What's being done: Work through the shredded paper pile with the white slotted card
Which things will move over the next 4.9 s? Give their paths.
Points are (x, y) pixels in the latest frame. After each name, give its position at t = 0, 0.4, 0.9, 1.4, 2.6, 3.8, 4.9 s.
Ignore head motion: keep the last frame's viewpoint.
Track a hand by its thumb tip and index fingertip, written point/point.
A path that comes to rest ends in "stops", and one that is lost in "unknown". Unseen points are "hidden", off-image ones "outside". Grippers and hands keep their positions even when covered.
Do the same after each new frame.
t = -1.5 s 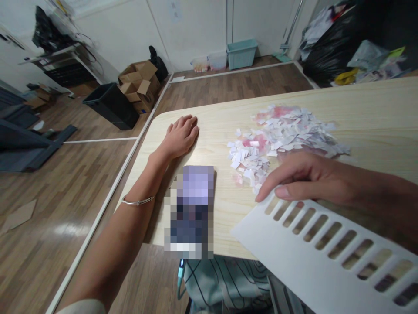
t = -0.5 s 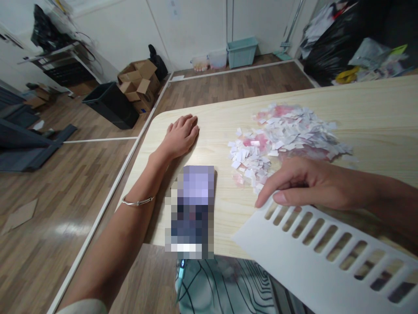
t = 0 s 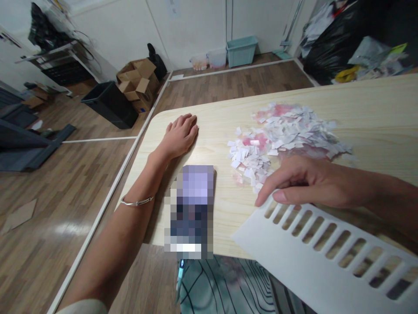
white slotted card: (332, 263) (332, 263) (339, 269) hidden (324, 263) (324, 262) (333, 260)
right hand: (265, 197)/(249, 209) (263, 206)/(253, 212) (267, 215)/(258, 223) unknown

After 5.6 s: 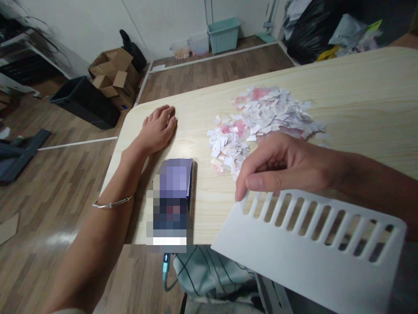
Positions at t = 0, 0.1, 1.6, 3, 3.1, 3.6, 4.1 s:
white slotted card: (315, 247) (315, 241) (238, 193) (268, 168) (271, 174) (303, 176) (300, 170)
right hand: (231, 197)/(245, 204) (229, 191)/(244, 194) (238, 150)/(227, 140) (243, 113)/(247, 112) (240, 120)/(245, 123) (258, 142)/(252, 140) (261, 135)/(251, 121)

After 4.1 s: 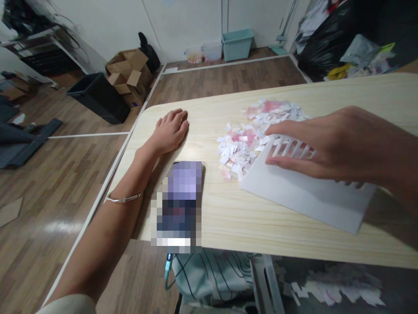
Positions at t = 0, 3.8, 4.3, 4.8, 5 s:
white slotted card: (307, 185) hidden hidden (314, 268) (299, 260)

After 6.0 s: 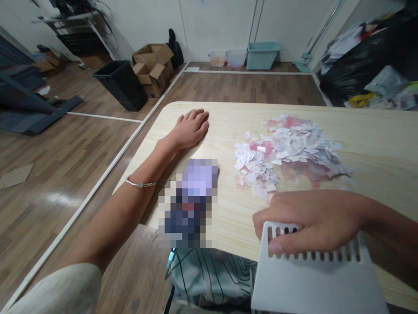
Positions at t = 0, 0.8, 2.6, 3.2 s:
white slotted card: (313, 275) (360, 287) outside (384, 258)
left hand: (206, 123)/(208, 114) (207, 123)/(210, 115) (216, 128)/(222, 118) (215, 129)/(222, 121)
right hand: (265, 257)/(277, 248) (302, 244)/(293, 237) (353, 161)/(333, 174) (310, 199)/(300, 201)

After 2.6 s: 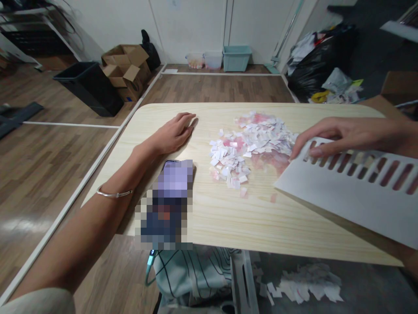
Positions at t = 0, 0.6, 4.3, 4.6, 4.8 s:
white slotted card: (353, 188) (328, 223) hidden hidden (279, 241)
right hand: (305, 147)/(292, 160) (274, 184)/(269, 188) unknown

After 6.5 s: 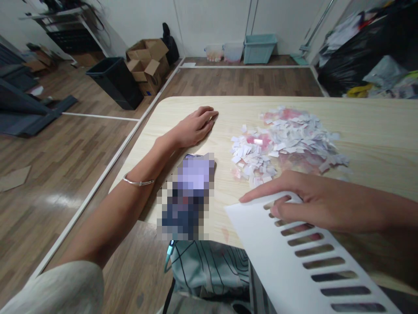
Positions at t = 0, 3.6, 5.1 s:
white slotted card: (302, 260) (367, 282) (298, 272)
right hand: (263, 203)/(238, 200) (367, 242)/(329, 254) (370, 271)/(278, 245)

